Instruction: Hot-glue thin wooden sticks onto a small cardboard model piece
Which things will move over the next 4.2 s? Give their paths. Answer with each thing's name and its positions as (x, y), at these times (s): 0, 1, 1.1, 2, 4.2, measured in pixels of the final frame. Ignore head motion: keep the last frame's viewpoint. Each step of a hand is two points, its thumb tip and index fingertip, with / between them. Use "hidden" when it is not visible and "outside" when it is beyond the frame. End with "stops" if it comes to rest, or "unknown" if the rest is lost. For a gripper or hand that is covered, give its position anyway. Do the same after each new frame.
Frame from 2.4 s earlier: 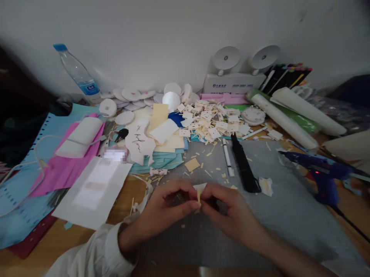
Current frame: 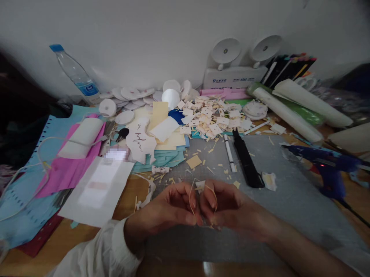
thin pale yellow stick: (216, 202) (213, 219) (218, 223) (261, 168) (225, 213)
long thin pale yellow stick: (190, 201) (196, 223) (194, 228) (197, 164) (180, 171)
left hand: (197, 222)/(193, 209) (204, 219)/(202, 243) (206, 227)/(203, 250) (197, 163)/(200, 162) (226, 255)/(230, 233)
right hand: (213, 222)/(216, 208) (216, 218)/(226, 229) (220, 219)/(229, 228) (266, 164)/(271, 182) (324, 189)/(338, 182)

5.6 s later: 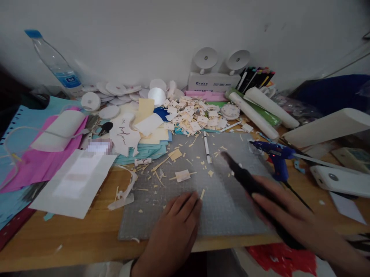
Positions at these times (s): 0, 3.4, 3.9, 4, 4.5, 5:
black utility knife: (259, 195) (233, 225) (234, 230) (236, 231) (245, 243) (230, 208)
thin pale yellow stick: (202, 195) (204, 195) (202, 199) (201, 199) (199, 203) (195, 208)
left hand: (196, 222)/(204, 202) (185, 220)/(201, 201) (186, 218)/(201, 201) (186, 218)/(201, 202) (183, 220)/(201, 201) (177, 217)/(189, 207)
right hand: (256, 195)/(245, 179) (260, 258)/(224, 216) (261, 266)/(225, 221) (261, 268)/(226, 222) (265, 260)/(245, 219) (226, 211)/(219, 196)

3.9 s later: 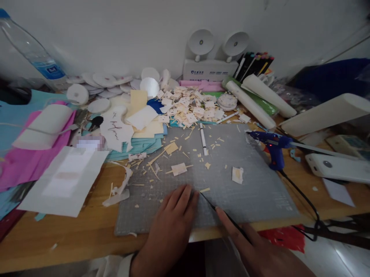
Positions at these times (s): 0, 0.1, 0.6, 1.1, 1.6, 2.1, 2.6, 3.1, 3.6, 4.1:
black utility knife: (231, 220) (232, 221) (241, 232) (226, 199) (221, 200) (225, 195) (221, 191) (218, 192) (259, 163) hidden
thin pale yellow stick: (198, 191) (198, 192) (195, 196) (192, 201) (194, 195) (198, 196) (199, 197) (200, 199) (201, 200) (201, 196)
left hand: (183, 210)/(197, 194) (183, 211)/(198, 194) (180, 213)/(198, 194) (174, 211)/(186, 201) (182, 207)/(190, 202) (184, 202)/(190, 202) (184, 206)/(193, 209) (181, 210)/(191, 214) (191, 200)/(195, 205) (190, 203)/(195, 201)
right hand: (255, 252)/(222, 212) (256, 253)/(223, 213) (260, 246)/(241, 209) (222, 202)/(216, 187) (217, 205)/(210, 188) (213, 203)/(216, 185) (211, 197)/(212, 184) (209, 202)/(209, 188) (241, 170)/(251, 159) unknown

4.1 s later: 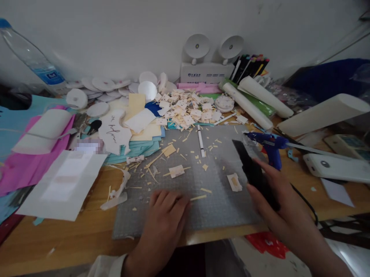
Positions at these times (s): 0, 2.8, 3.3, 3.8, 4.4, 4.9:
left hand: (187, 205)/(192, 203) (191, 223)/(196, 202) (191, 227)/(196, 203) (190, 224)/(195, 202) (191, 225)/(195, 202) (185, 224)/(191, 208)

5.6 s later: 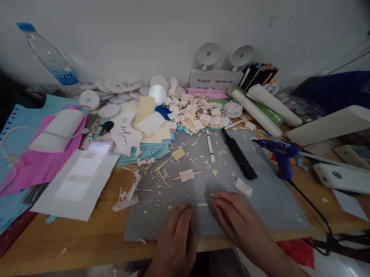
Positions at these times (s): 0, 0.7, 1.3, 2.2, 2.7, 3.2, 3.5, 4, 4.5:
blue hot glue gun: (280, 150) (280, 150) (280, 150) (280, 150) (281, 151) (287, 122) (235, 148) (216, 154) (210, 152)
thin pale yellow stick: (202, 205) (205, 202) (186, 152) (178, 160) (173, 165) (174, 164) (177, 170) (180, 175) (180, 175)
left hand: (188, 222)/(196, 212) (194, 206)/(202, 207) (182, 153)/(184, 153) (179, 162)/(178, 165) (175, 167)/(174, 167) (176, 168)/(175, 168) (178, 172)/(173, 178) (184, 176)/(174, 185) (185, 177)/(175, 185)
right hand: (219, 208)/(212, 204) (243, 192)/(236, 185) (266, 192)/(263, 192) unknown

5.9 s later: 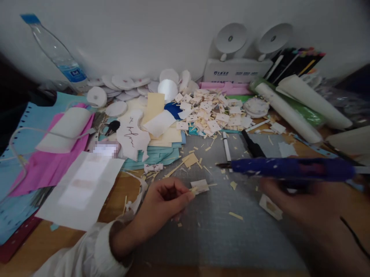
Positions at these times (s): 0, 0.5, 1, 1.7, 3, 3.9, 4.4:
blue hot glue gun: (292, 171) (336, 176) (327, 178) stops
thin pale yellow stick: (194, 191) (193, 187) (189, 185) (193, 192) (216, 179) (205, 201) (203, 202)
left hand: (197, 193)/(186, 201) (193, 190)/(190, 195) (192, 188)/(189, 196) (195, 191)/(189, 203) (196, 193)/(195, 181) (193, 185)/(196, 184) (194, 188)/(200, 186)
right hand: (261, 173)/(275, 170) (310, 178)/(329, 182) unknown

